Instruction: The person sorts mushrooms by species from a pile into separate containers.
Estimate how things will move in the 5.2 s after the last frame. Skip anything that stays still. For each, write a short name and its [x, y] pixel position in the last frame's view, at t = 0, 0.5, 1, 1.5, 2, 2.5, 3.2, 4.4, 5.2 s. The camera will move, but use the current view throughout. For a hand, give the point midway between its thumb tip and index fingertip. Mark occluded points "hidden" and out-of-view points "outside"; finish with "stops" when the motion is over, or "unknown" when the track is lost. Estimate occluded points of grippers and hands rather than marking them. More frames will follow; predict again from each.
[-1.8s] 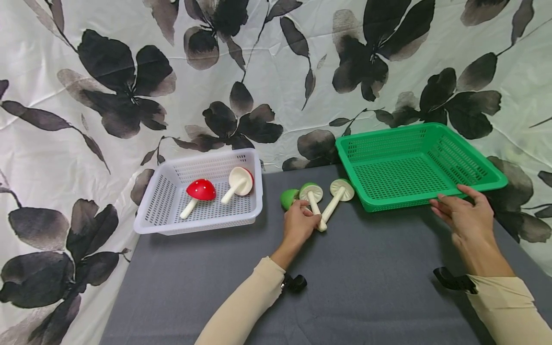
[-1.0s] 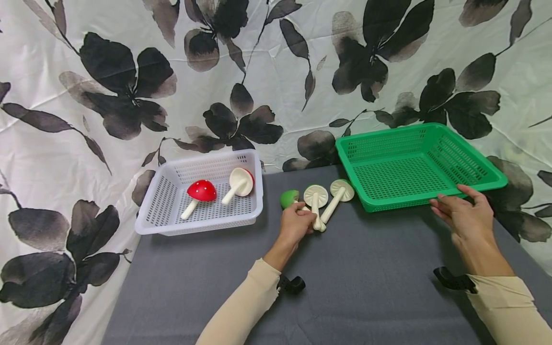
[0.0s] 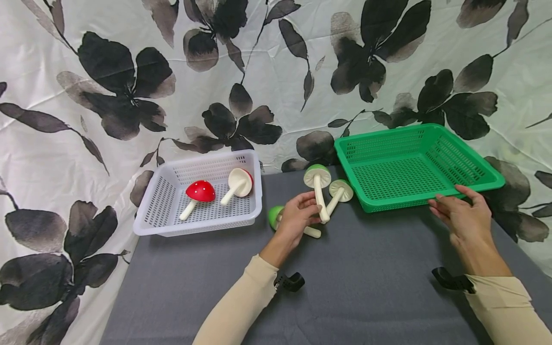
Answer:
green-capped toy mushroom: [318, 189] [323, 179] [335, 171] [345, 164] [354, 158] [362, 158] [417, 189] stops
left hand: [328, 200] [332, 191] [343, 183] [354, 172] [363, 166] [370, 167] [351, 179] [321, 209] [316, 210]

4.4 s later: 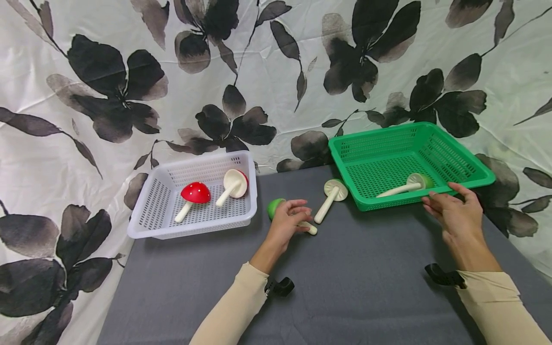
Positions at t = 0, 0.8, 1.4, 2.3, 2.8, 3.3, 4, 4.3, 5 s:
green-capped toy mushroom: [288, 217] [288, 217] [289, 213] [285, 218] [285, 218] [286, 216] [298, 200] [303, 194] [323, 180]
left hand: [315, 208] [311, 210] [307, 209] [295, 221] [292, 221] [295, 219] [307, 202] [312, 196] [331, 182]

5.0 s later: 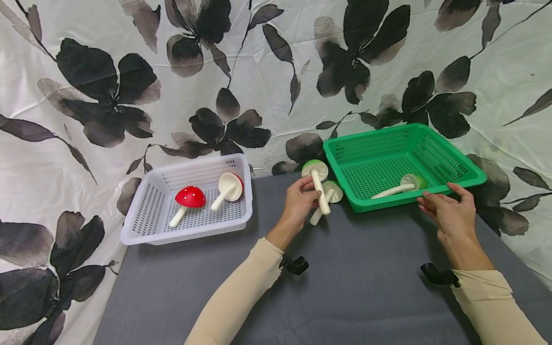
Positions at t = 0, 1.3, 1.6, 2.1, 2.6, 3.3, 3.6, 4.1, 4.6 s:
green-capped toy mushroom: [317, 182] [352, 163] [357, 180] [349, 173] stops
left hand: [325, 184] [359, 164] [363, 169] [342, 174] [330, 180] [322, 191] [325, 196] [328, 203] [333, 208]

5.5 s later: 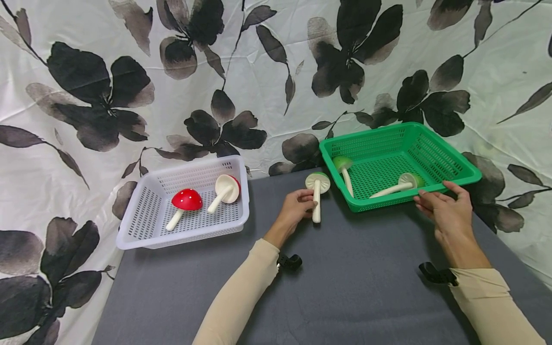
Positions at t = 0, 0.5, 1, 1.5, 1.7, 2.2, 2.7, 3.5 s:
green-capped toy mushroom: [317, 193] [317, 183] [324, 174] [330, 169] [334, 167] [344, 164] [350, 161] [396, 176]
left hand: [324, 198] [324, 189] [331, 179] [338, 174] [341, 172] [351, 168] [359, 164] [348, 171]

